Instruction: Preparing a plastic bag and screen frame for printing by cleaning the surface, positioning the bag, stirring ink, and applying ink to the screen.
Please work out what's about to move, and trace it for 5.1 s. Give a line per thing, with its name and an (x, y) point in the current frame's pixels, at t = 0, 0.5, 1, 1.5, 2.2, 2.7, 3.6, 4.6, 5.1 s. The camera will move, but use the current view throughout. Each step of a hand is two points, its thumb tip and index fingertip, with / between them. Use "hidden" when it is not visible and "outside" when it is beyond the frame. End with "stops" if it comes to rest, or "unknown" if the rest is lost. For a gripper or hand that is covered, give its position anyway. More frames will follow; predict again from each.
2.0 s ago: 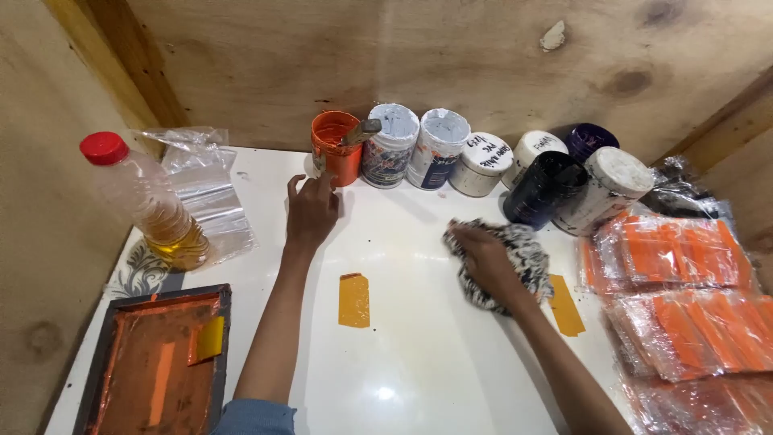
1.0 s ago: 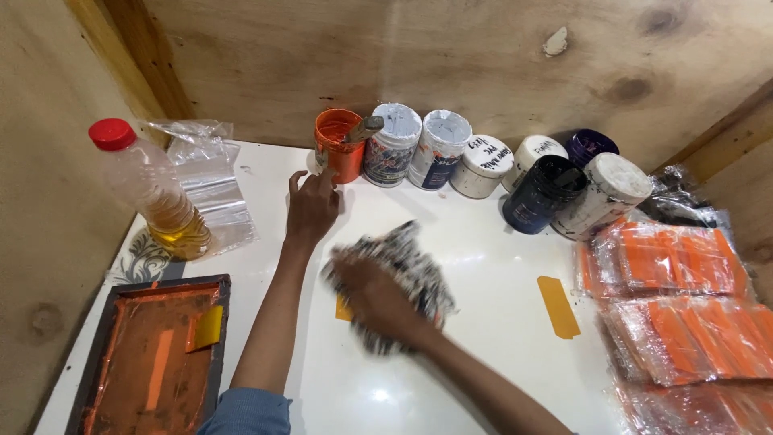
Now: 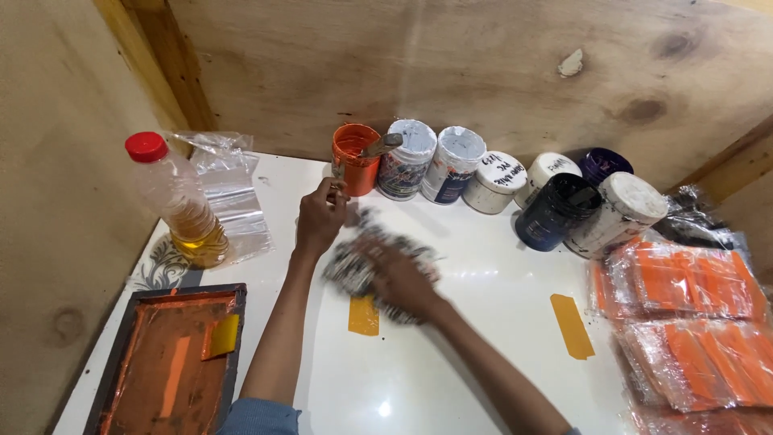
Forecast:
black and white patterned rag: (378, 266) (460, 352) (391, 298) (470, 305) (367, 335) (357, 220) (299, 166) stops
left hand: (339, 195)/(346, 187) (329, 197)/(338, 193) (334, 202)/(329, 201) (318, 202)/(318, 163) (319, 207)/(311, 174) (320, 204)/(321, 178) (252, 206)/(254, 201) (225, 171)/(249, 174) (235, 176)/(252, 177)
right hand: (375, 275)/(352, 242) (457, 357)/(429, 339) (390, 279)/(378, 266) (487, 303)/(477, 273) (376, 337)/(352, 310) (380, 222)/(364, 188) (249, 172)/(246, 159) (252, 180)/(254, 176) (246, 179)/(246, 178)

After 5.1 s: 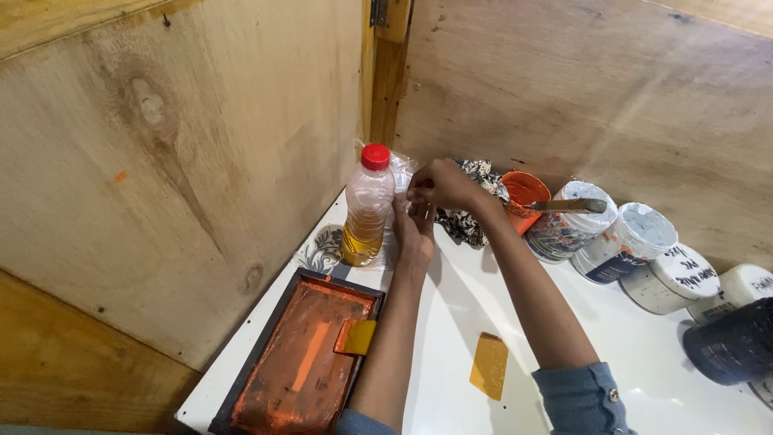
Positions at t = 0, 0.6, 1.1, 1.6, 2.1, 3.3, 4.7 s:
clear plastic bag: hidden (412, 163) (458, 128) (575, 72) (719, 141) (591, 413) (600, 413)
left hand: (394, 191)/(405, 195) (402, 191)/(401, 187) (403, 198)/(402, 189) (425, 199)/(425, 193) (548, 252)/(556, 236) (509, 370)/(514, 350) (551, 405)/(550, 363)
right hand: (410, 197)/(410, 196) (429, 153)/(429, 153) (505, 72)/(502, 81) (660, 23)/(646, 33) outside outside outside/(650, 403)

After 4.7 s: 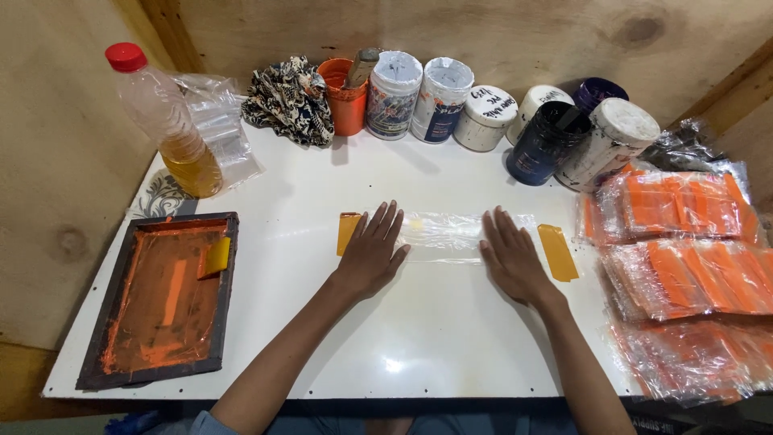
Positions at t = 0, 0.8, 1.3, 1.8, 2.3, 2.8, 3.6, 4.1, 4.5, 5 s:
orange ink jar: (344, 95) (344, 95) (344, 95) (344, 95) (344, 95) (342, 96) (358, 117) stops
wooden-handled ink spatula: (361, 69) (361, 69) (361, 69) (361, 69) (361, 69) (361, 69) (406, 121) (413, 126) (400, 115) (383, 128)
left hand: (408, 246)/(405, 217) (298, 259)/(244, 221) (374, 279)/(353, 236) (389, 263)/(381, 232) (366, 174)/(353, 161) (340, 132)/(309, 110) (363, 150)/(330, 84) (361, 149)/(335, 85) stops
right hand: (481, 241)/(482, 216) (486, 230)/(481, 213) (415, 252)/(410, 228) (463, 252)/(463, 224) (487, 203)/(485, 177) (357, 79)/(345, 25) (419, 133)/(419, 114) (428, 129)/(432, 121) (414, 130)/(405, 117) (403, 147)/(384, 130)

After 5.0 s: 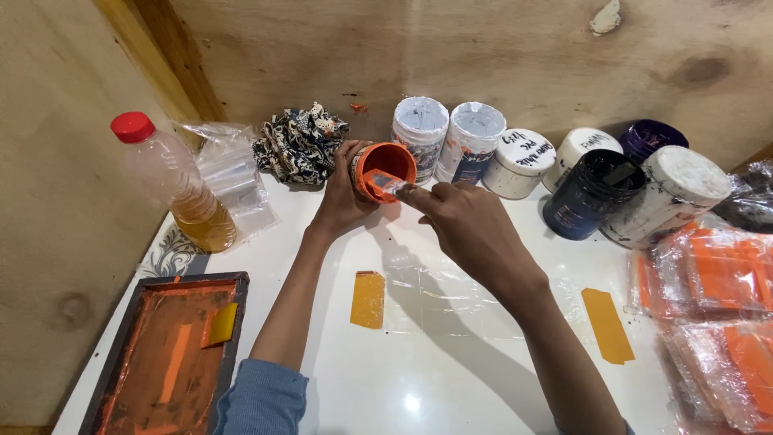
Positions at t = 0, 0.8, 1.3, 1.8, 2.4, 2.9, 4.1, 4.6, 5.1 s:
orange ink jar: (382, 172) (383, 174) (389, 178) (382, 175) (377, 176) (381, 183) (403, 212) (388, 297) (378, 290)
wooden-handled ink spatula: (403, 191) (425, 176) (436, 201) (428, 207) (410, 212) (409, 217) (443, 234) (466, 287) (453, 317)
left hand: (384, 200)/(360, 140) (393, 197)/(365, 139) (394, 200)/(367, 144) (392, 199)/(359, 143) (390, 201)/(369, 141) (385, 220)/(379, 149) (406, 244)/(395, 167) (391, 311)/(375, 244) (387, 303)/(371, 240)
right hand: (425, 217)/(404, 198) (446, 202)/(424, 181) (459, 214)/(450, 203) (452, 209)/(446, 233) (441, 228)/(447, 247) (433, 239)/(436, 224) (487, 259)/(464, 244) (492, 334)/(498, 298) (494, 333)/(490, 349)

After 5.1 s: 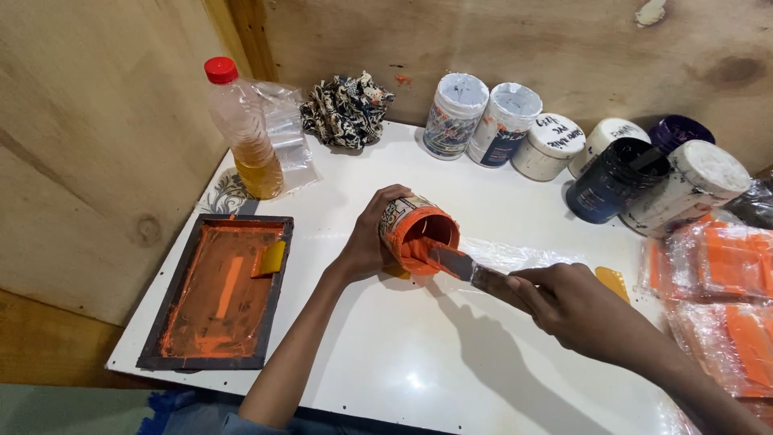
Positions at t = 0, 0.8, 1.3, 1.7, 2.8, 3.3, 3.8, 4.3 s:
orange ink jar: (418, 234) (406, 224) (408, 229) (410, 231) (407, 226) (407, 224) (407, 224) (416, 231)
wooden-handled ink spatula: (476, 273) (446, 252) (458, 244) (457, 265) (446, 217) (440, 243) (451, 227) (473, 262)
right hand: (516, 282)/(509, 300) (496, 281)/(457, 250) (504, 277)/(477, 246) (479, 287)/(493, 291) (481, 233)/(471, 217) (496, 270)/(467, 252) (498, 245)/(476, 231) (497, 282)/(517, 295)

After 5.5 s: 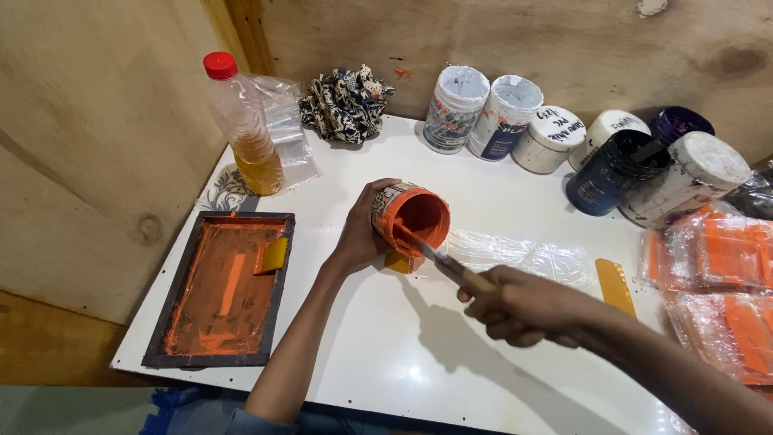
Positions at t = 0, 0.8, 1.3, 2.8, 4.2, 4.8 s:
wooden-handled ink spatula: (451, 267) (456, 226) (470, 264) (456, 222) (455, 266) (467, 224)
right hand: (467, 309)/(470, 317) (517, 256)/(472, 218) (497, 267)/(520, 296) (463, 225)/(454, 204) (485, 309)/(484, 283) (477, 232)/(492, 251)

